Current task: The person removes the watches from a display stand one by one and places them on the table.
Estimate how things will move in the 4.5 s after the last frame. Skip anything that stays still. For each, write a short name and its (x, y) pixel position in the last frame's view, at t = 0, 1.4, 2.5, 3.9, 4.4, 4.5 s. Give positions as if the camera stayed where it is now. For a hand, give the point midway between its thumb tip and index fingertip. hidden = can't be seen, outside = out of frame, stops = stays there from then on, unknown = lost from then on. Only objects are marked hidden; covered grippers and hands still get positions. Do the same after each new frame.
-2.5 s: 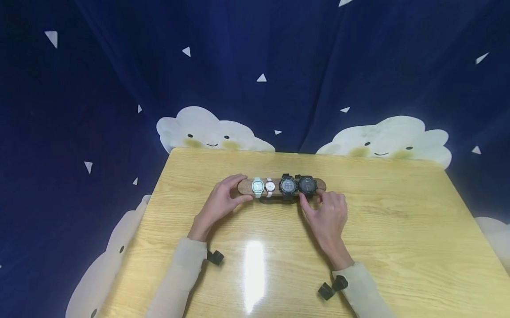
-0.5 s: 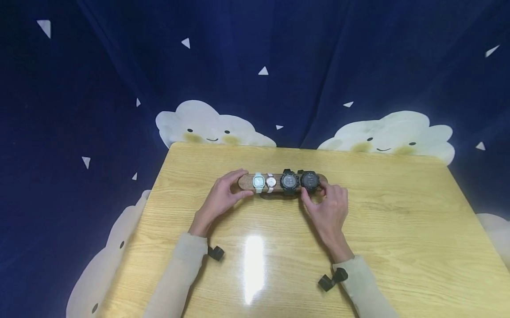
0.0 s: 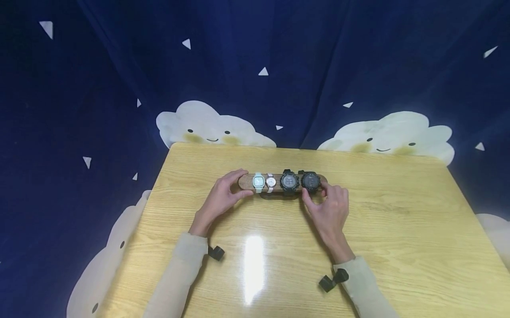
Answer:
black digital watch with dark face: (311, 181) (316, 181) (318, 182) stops
right hand: (314, 188) (320, 188) (322, 188) (325, 190) stops

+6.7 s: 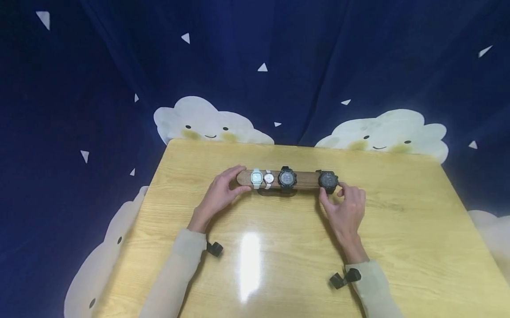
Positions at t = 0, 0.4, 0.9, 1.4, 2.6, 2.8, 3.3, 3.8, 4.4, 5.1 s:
black digital watch with dark face: (328, 180) (330, 181) (335, 181) (342, 183) (362, 186) (364, 185) (372, 185) (378, 186) (372, 185) (365, 186)
right hand: (332, 188) (334, 188) (339, 189) (345, 189) (366, 192) (369, 192) (375, 192) (382, 192) (377, 191) (370, 192)

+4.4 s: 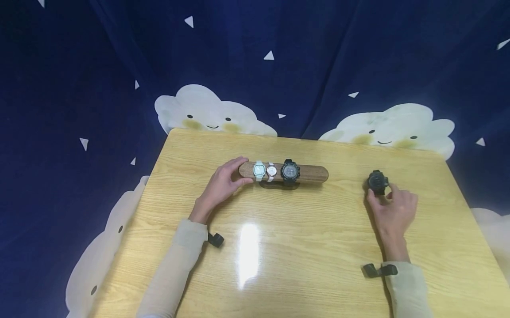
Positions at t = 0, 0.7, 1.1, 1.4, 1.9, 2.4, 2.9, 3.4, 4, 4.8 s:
right hand: (381, 187) (374, 188) (373, 188) (373, 188) (373, 191) (363, 194) (349, 193) (335, 189) (320, 183) (307, 183)

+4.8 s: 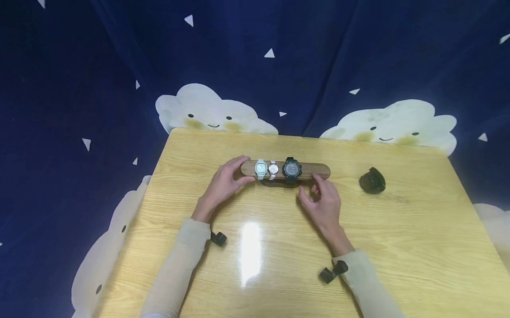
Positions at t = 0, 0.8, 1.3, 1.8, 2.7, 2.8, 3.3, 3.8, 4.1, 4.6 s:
right hand: (308, 181) (298, 179) (296, 178) (295, 176) (297, 176) (297, 176) (299, 176) (302, 176) stops

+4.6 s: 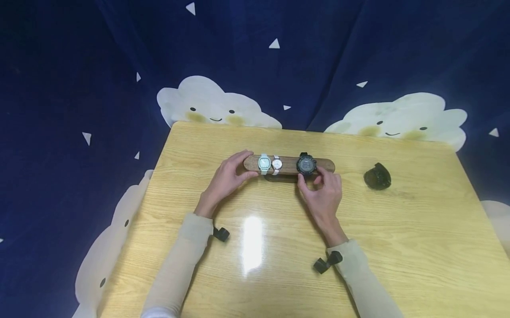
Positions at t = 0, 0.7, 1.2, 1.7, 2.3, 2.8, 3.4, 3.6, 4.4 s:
black digital watch with gray face: (306, 164) (310, 165) (314, 166) (318, 166) (325, 166) (333, 167) (343, 168) (346, 169) (352, 171)
right hand: (310, 171) (314, 172) (318, 173) (321, 173) (330, 173) (337, 173) (347, 175) (350, 175) (356, 177)

